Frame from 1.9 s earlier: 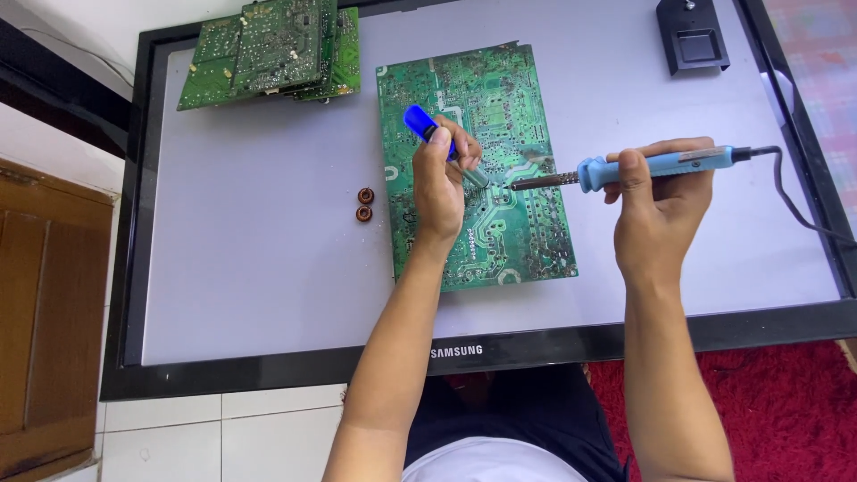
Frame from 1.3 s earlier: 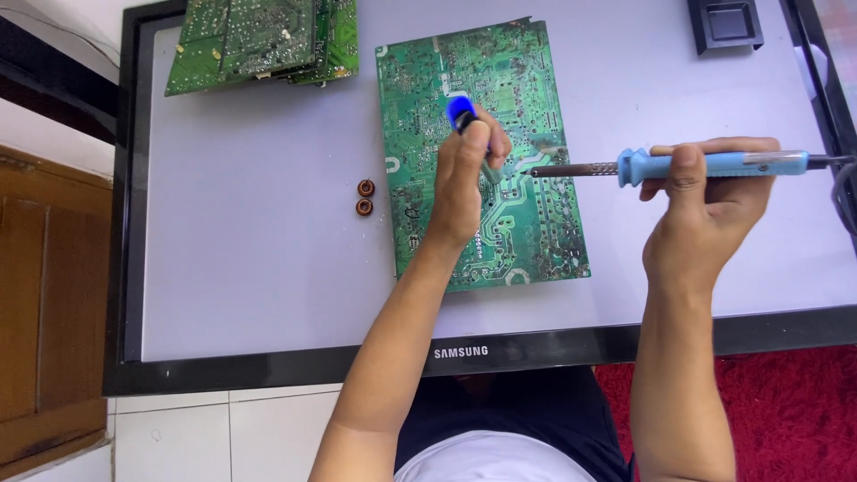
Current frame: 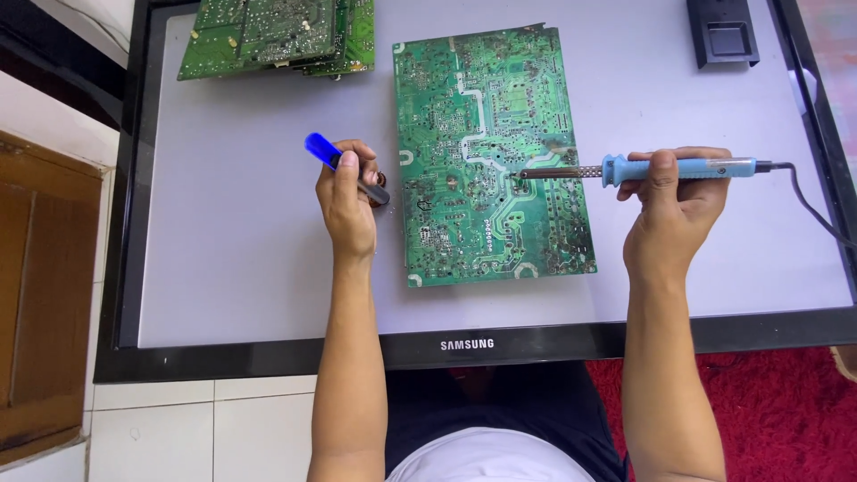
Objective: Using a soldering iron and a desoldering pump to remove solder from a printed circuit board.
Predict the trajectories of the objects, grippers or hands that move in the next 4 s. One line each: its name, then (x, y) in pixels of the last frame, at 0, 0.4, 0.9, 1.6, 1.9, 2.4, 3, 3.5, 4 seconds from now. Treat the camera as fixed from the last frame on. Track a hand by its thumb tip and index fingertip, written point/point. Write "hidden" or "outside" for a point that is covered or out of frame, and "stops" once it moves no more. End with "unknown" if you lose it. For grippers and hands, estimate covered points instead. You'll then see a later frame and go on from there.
light blue soldering iron: (632, 170) (631, 172) (629, 174) (606, 153) (629, 165) (626, 164) (626, 166) (628, 180) (626, 175)
left hand: (348, 157)/(369, 160) (357, 157)/(374, 171) (356, 159)/(372, 175) (362, 159)/(378, 176) (361, 162)/(377, 179) (357, 162)/(373, 179) (363, 166)/(378, 181) stops
right hand: (665, 148)/(674, 159) (661, 155)/(668, 164) (661, 157)/(665, 167) (608, 142)/(627, 135) (658, 149)/(659, 157) (648, 148)/(654, 157) (643, 153)/(658, 155) (655, 163)/(659, 172) (654, 154)/(662, 168)

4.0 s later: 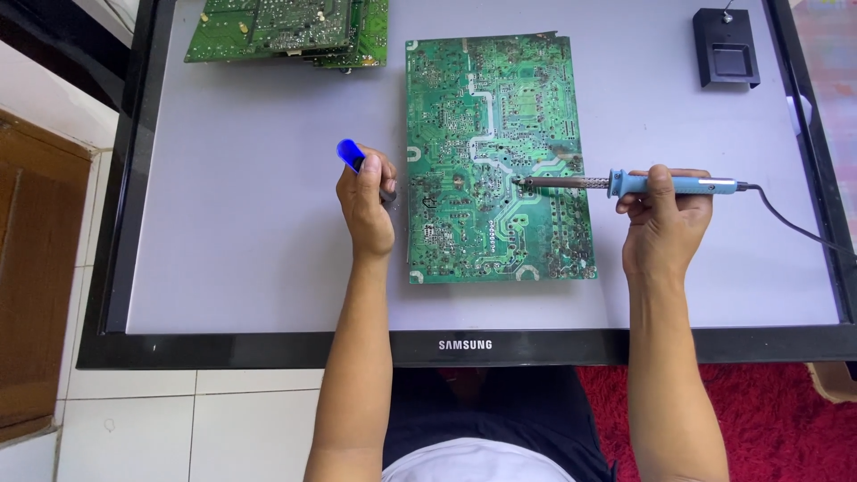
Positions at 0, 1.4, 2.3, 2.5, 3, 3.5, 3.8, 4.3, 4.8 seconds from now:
light blue soldering iron: (631, 183) (633, 178) (630, 182) (620, 179) (635, 181) (651, 193) (681, 196) (678, 183) (642, 176)
blue and silver desoldering pump: (367, 174) (360, 173) (332, 166) (363, 149) (474, 134) (498, 133) (514, 129) (429, 116) (360, 174)
left hand: (372, 160)/(385, 176) (364, 159)/(379, 178) (327, 155)/(352, 171) (366, 139)/(387, 158) (478, 117)/(491, 143) (507, 117)/(516, 141) (542, 130)/(539, 137) (463, 114)/(462, 125) (324, 151)/(371, 188)
right hand: (659, 165)/(665, 179) (667, 154)/(676, 170) (664, 160)/(683, 177) (646, 154)/(667, 172) (666, 157)/(681, 177) (688, 172)/(701, 190) (723, 175)/(733, 196) (716, 162)/(727, 179) (677, 152)/(689, 168)

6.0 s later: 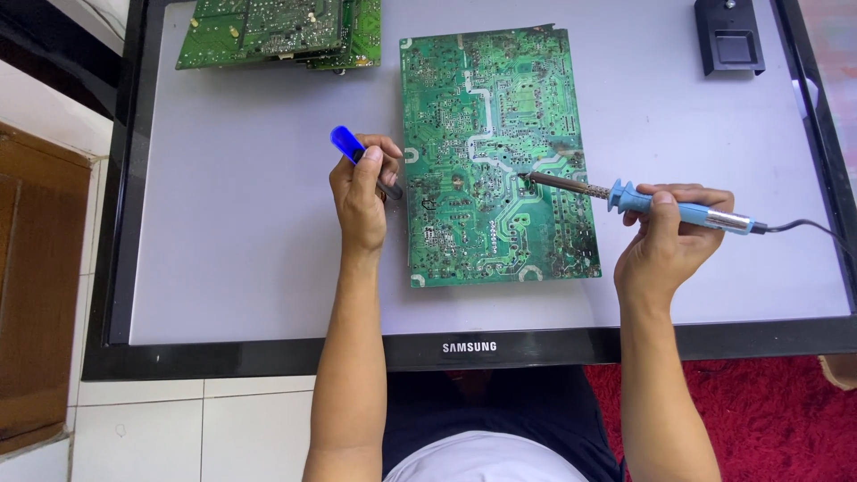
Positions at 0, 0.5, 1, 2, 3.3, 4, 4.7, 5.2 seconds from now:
light blue soldering iron: (635, 201) (640, 193) (643, 181) (639, 145) (646, 150) (643, 149) (595, 149) (642, 146)
right hand: (664, 192)/(679, 198) (671, 187)/(679, 190) (677, 167)/(683, 173) (668, 114)/(682, 129) (680, 119)/(693, 134) (670, 121)/(690, 131) (581, 154)/(596, 142) (663, 122)/(673, 131)

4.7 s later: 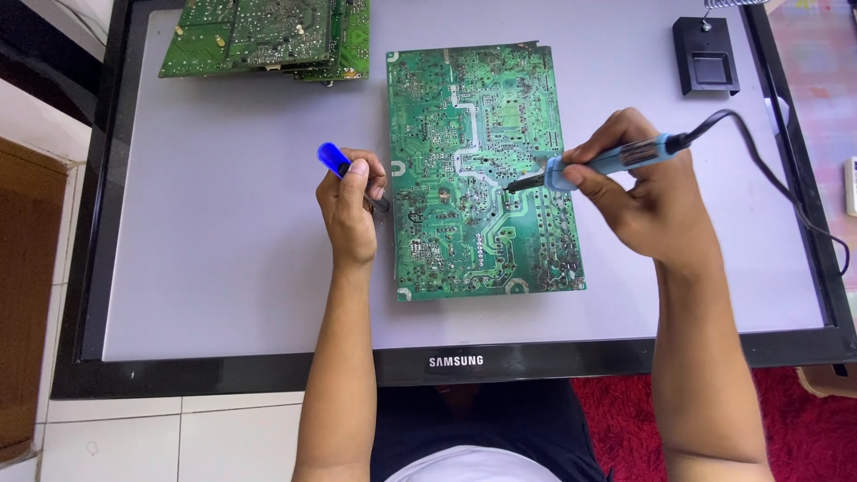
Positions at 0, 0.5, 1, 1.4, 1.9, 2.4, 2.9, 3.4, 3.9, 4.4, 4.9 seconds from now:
light blue soldering iron: (580, 166) (625, 163) (621, 166) (627, 167) (627, 170) (623, 155) (624, 165) (614, 129) (622, 179) (618, 147) (620, 144)
blue and silver desoldering pump: (354, 178) (353, 180) (344, 181) (332, 169) (357, 167) (339, 174) (378, 172) (423, 169) (433, 168) (434, 170) (420, 172)
left hand: (363, 166)/(380, 176) (359, 168)/(379, 178) (344, 167)/(364, 176) (325, 157)/(351, 168) (341, 154)/(370, 162) (318, 160)/(346, 168) (371, 155)/(396, 168) (424, 156)/(447, 167) (432, 151)/(460, 164) (439, 157)/(458, 170) (427, 161)/(448, 173)
right hand: (567, 171)/(581, 160) (644, 140)/(654, 149) (649, 145)/(651, 156) (657, 141)/(663, 154) (655, 143)/(665, 158) (650, 123)/(662, 135) (654, 136)/(661, 151) (633, 94)/(645, 101) (658, 156)/(662, 166) (642, 112)/(658, 124) (641, 115)/(659, 124)

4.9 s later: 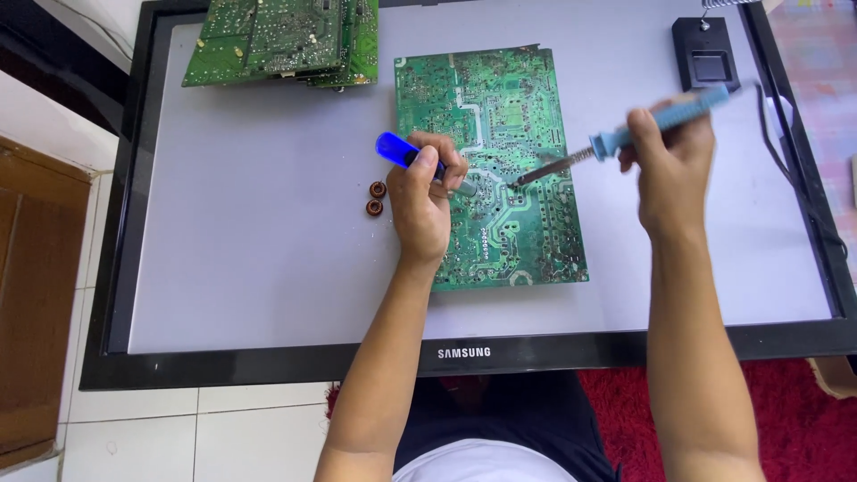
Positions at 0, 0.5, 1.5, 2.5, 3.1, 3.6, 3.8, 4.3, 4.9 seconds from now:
light blue soldering iron: (617, 138) (627, 166) (604, 167) (622, 176) (616, 167) (617, 164) (620, 154) stops
blue and silver desoldering pump: (424, 163) (410, 163) (374, 174) stops
left hand: (431, 153)/(451, 164) (410, 151)/(432, 161) (336, 162)/(353, 163) stops
right hand: (636, 109)/(654, 117) (659, 143)/(667, 155) (601, 165)/(613, 153) (647, 167)/(649, 169) (640, 157)/(644, 160) (640, 153)/(645, 155) (646, 142)/(652, 146) (639, 142)/(644, 144) (646, 142)/(651, 148)

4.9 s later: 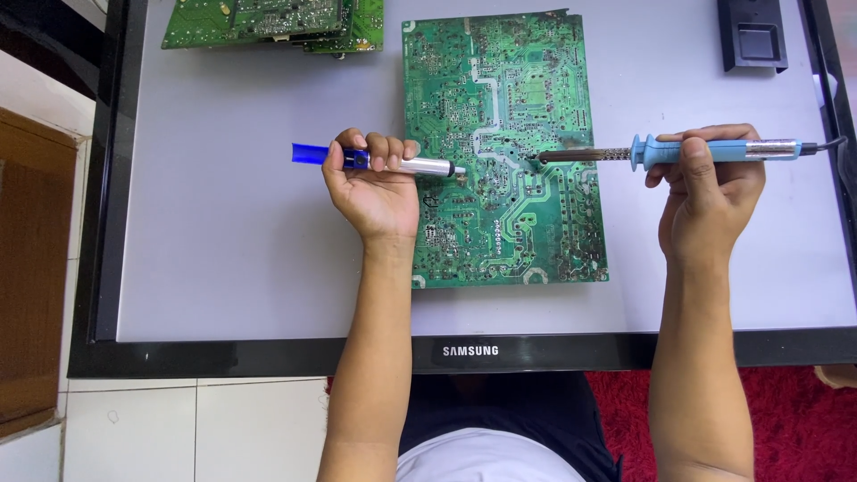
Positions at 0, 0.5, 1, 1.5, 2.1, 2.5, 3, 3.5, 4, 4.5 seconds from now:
light blue soldering iron: (660, 153) (652, 134) (636, 122) (661, 158) (657, 161) (655, 160) (655, 157) (620, 149) (592, 121) (589, 129)
blue and silver desoldering pump: (378, 161) (379, 161) (382, 160) (381, 162) (379, 163) (378, 163) (378, 162) (379, 161) (380, 162) (352, 143)
left hand: (338, 144)/(360, 150) (339, 145)/(361, 151) (341, 145)/(365, 153) (340, 146)/(363, 153) (338, 146)/(362, 151) (338, 146)/(362, 151) (338, 146)/(362, 151) (338, 146)/(363, 152) (339, 146)/(362, 153) (320, 123)/(350, 132)
right hand: (692, 136)/(696, 142) (675, 121)/(684, 122) (626, 112)/(638, 110) (692, 141)/(693, 151) (688, 145)/(691, 154) (683, 143)/(691, 153) (685, 140)/(693, 151) (613, 151)/(629, 140) (566, 119)/(584, 123) (565, 127)/(586, 129)

